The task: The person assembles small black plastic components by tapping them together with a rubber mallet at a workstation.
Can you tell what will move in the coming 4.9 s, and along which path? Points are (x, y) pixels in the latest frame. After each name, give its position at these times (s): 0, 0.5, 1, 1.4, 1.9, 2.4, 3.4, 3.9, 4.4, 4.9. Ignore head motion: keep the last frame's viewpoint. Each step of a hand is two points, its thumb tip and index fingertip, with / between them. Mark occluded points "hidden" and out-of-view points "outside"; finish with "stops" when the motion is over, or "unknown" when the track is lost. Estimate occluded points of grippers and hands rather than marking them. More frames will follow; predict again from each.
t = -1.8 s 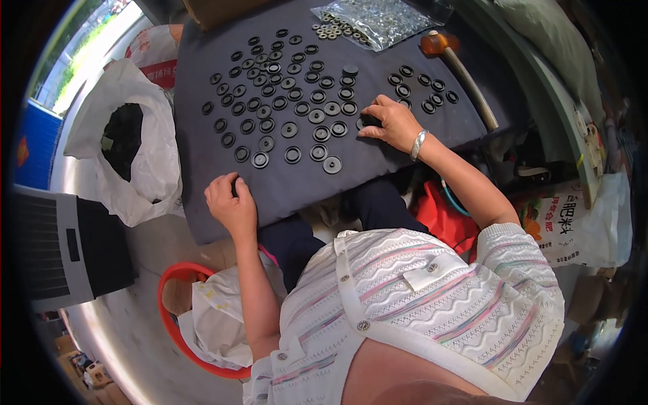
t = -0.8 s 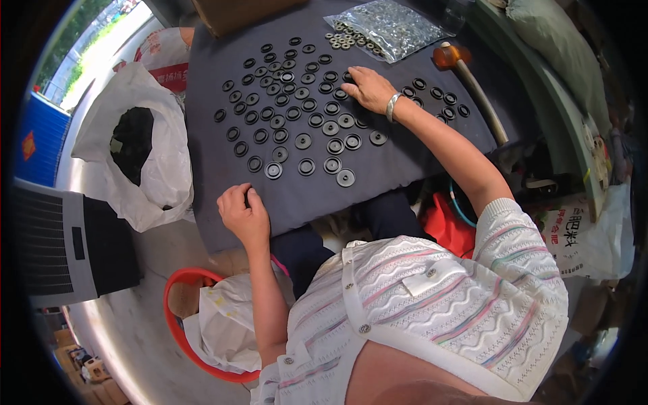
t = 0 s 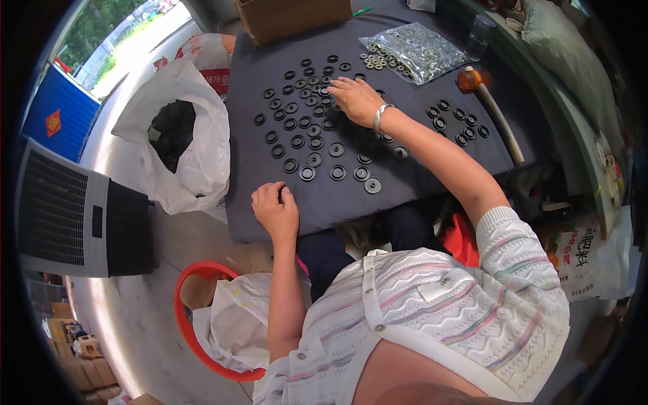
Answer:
small metal bearing: hidden hidden hidden hidden hidden (379, 62) (346, 65) stops
small metal bearing: hidden hidden hidden hidden hidden hidden hidden hidden (372, 60) (329, 79)
bunch of black plastic wheels: (457, 123) (457, 123) (456, 122) (461, 120) (472, 123) (472, 123) (472, 123) (472, 123) (472, 123) hidden
left hand: (284, 191)/(283, 187) (283, 192)/(283, 187) (278, 190)/(278, 187) (277, 190)/(276, 186) (257, 163)/(255, 157) (240, 126)/(239, 125) (244, 128)/(245, 126) stops
right hand: (333, 106)/(332, 92) (325, 102)/(329, 94) (434, 120)/(434, 102) (421, 126)/(423, 108) (424, 94)/(424, 84) (384, 69)/(382, 69) (352, 68)/(346, 65) (370, 58)/(365, 54) (377, 69)/(374, 67) (336, 78)/(329, 77)

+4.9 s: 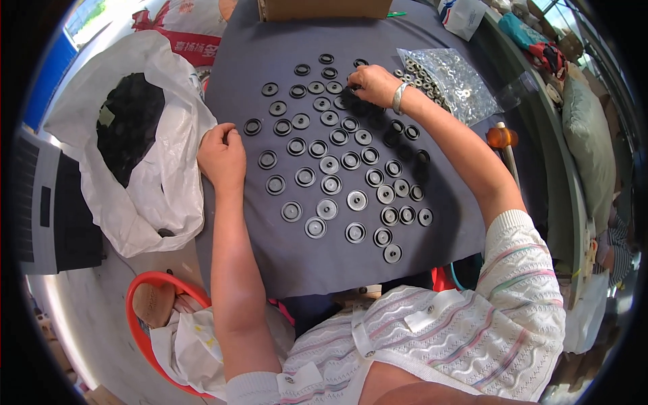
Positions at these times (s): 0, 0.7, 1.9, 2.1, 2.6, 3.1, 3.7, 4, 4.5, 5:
small metal bearing: hidden hidden hidden hidden (406, 77) (318, 78) (312, 85) stops
left hand: (231, 130)/(232, 127) (231, 132)/(231, 128) (233, 130)/(234, 126) (230, 134)/(230, 129) (232, 131)/(232, 126) (234, 130)/(234, 127) (233, 130)/(233, 126) (235, 131)/(234, 127) (230, 132)/(231, 128) (303, 114)/(292, 92)
right hand: (360, 90)/(351, 85) (394, 67)/(387, 63) (338, 87)/(338, 81) (352, 74)/(346, 69) (410, 84)/(406, 80) (327, 82)/(318, 76) (322, 82)/(317, 84) (319, 83)/(314, 85) (402, 74)/(395, 67) (428, 88)/(418, 82)

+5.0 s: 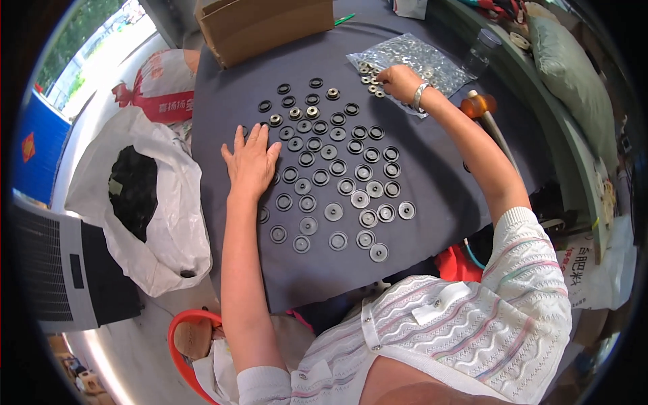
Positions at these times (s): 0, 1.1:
small metal bearing: (376, 80) (285, 97)
left hand: (276, 144)/(263, 128) (210, 170)/(220, 175)
right hand: (389, 82)/(379, 79) (291, 100)/(284, 93)

